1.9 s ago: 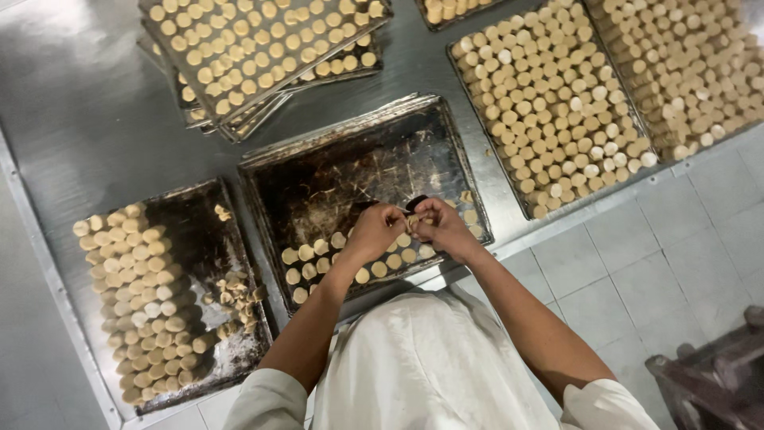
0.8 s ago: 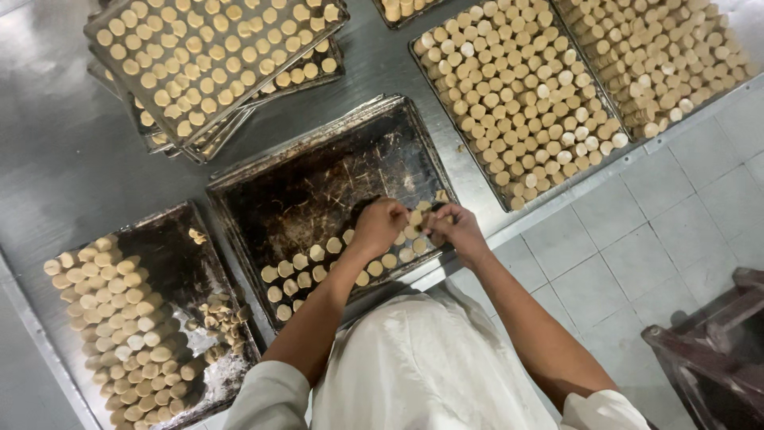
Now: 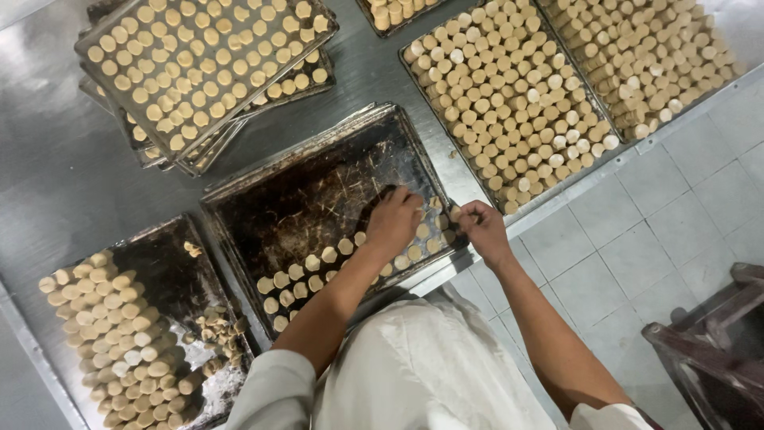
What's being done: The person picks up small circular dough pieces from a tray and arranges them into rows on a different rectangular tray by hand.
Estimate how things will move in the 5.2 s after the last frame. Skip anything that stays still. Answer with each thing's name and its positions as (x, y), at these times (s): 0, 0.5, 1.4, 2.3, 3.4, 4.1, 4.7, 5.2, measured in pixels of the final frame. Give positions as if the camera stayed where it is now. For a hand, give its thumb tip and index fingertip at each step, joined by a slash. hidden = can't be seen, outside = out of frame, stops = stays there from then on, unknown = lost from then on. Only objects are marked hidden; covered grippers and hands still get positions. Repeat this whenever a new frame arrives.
stack of round dough pieces: (457, 215) (455, 206) (438, 189) (431, 191) (402, 204) (400, 203) (376, 217) (357, 230)
left hand: (419, 213)/(418, 204) (434, 206)/(439, 197) (432, 186)/(428, 186) (410, 193)/(405, 193) (388, 214)/(384, 212) (372, 213)/(372, 213) (362, 224)/(355, 224) (347, 234)/(347, 230)
right hand: (456, 215)/(456, 217) (456, 208)/(456, 212) (445, 193)/(442, 189) (434, 193)/(435, 194) (400, 209)/(396, 194) (405, 207)/(404, 198) (378, 222)/(373, 210) (361, 230)/(355, 221)

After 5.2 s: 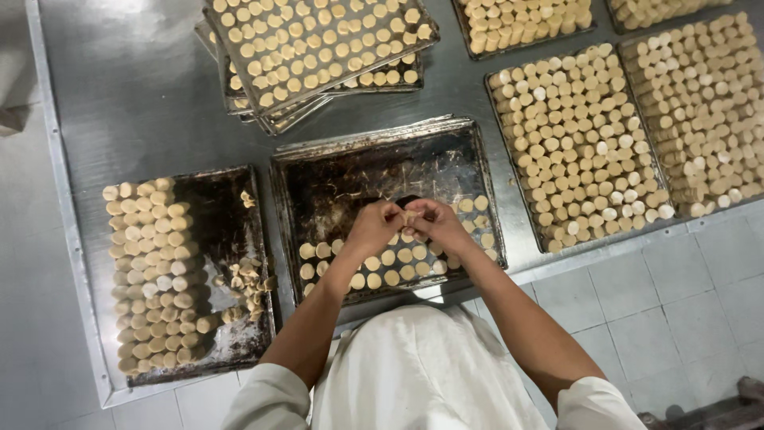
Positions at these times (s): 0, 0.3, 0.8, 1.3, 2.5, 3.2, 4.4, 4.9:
stack of round dough pieces: (409, 217) (397, 217) (384, 214) (374, 223) (339, 228) (325, 232) hidden hidden
left hand: (402, 217)/(400, 215) (380, 219)/(381, 219) (364, 224)/(360, 225) (351, 227)/(347, 226) (317, 229)/(314, 229) (313, 239)/(312, 238) (244, 267)/(242, 264) (184, 227)/(163, 209)
right hand: (412, 219)/(408, 210) (401, 218)/(401, 218) (379, 224)/(379, 209) (378, 224)/(375, 213) (344, 225)/(346, 227) (338, 234)/(342, 236) (296, 227)/(296, 223) (275, 277)/(273, 268)

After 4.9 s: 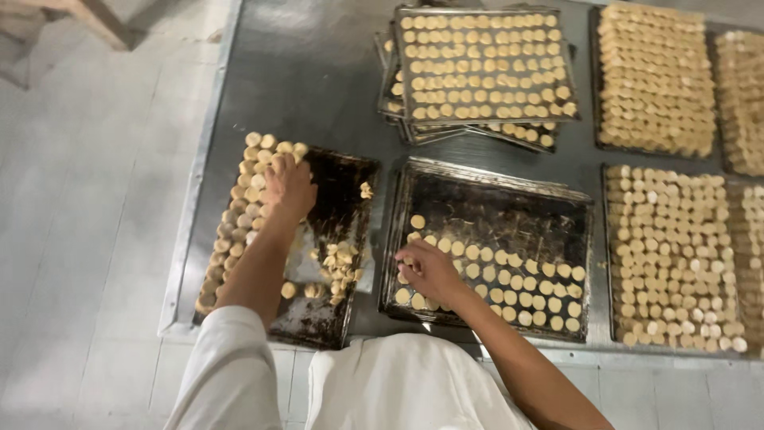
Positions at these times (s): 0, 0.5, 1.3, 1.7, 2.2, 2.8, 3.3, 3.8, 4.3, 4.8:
stack of round dough pieces: (284, 150) (340, 175) (453, 240) (463, 233) (467, 230) (491, 232) (507, 235) (523, 237) (540, 239) (549, 238)
short stack of round dough pieces: (300, 150) (349, 176) (324, 173) stops
round dough piece: hidden hidden hidden hidden hidden (460, 228) (455, 226) (450, 223) stops
left hand: (315, 189)/(305, 166) (346, 185)/(346, 168) (437, 238)/(435, 235) (428, 220)/(427, 221) (453, 226)/(449, 225) (464, 228)/(456, 227) (476, 225)/(467, 224) (494, 226)/(487, 225) (511, 230)/(505, 229) (523, 233)/(516, 230)
right hand: (402, 267)/(401, 258) (415, 256)/(412, 248) (452, 232)/(441, 232) (455, 238)/(454, 225) (460, 229)/(453, 224) (478, 235)/(475, 226) (493, 237)/(490, 226) (507, 240)/(504, 229) (524, 245)/(522, 232) (529, 244)/(530, 232)

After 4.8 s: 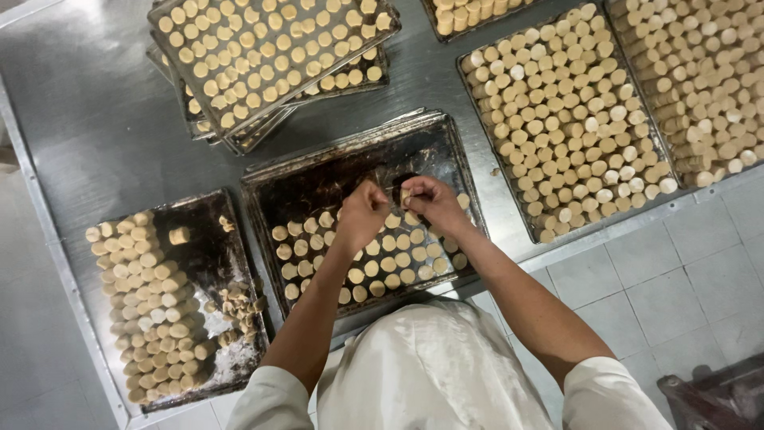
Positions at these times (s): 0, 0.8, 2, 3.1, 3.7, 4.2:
stack of round dough pieces: (407, 197) (389, 208) (391, 214) (416, 193) (416, 192) (433, 193)
left hand: (386, 201)/(379, 200) (382, 204)/(382, 207) (367, 208)/(370, 204) (409, 193)/(408, 194) (411, 189)/(411, 191) (391, 199)/(386, 201)
right hand: (406, 202)/(403, 189) (393, 203)/(391, 210) (394, 212)/(395, 208) (424, 193)/(425, 199) (424, 190)/(421, 191) (437, 192)/(436, 190)

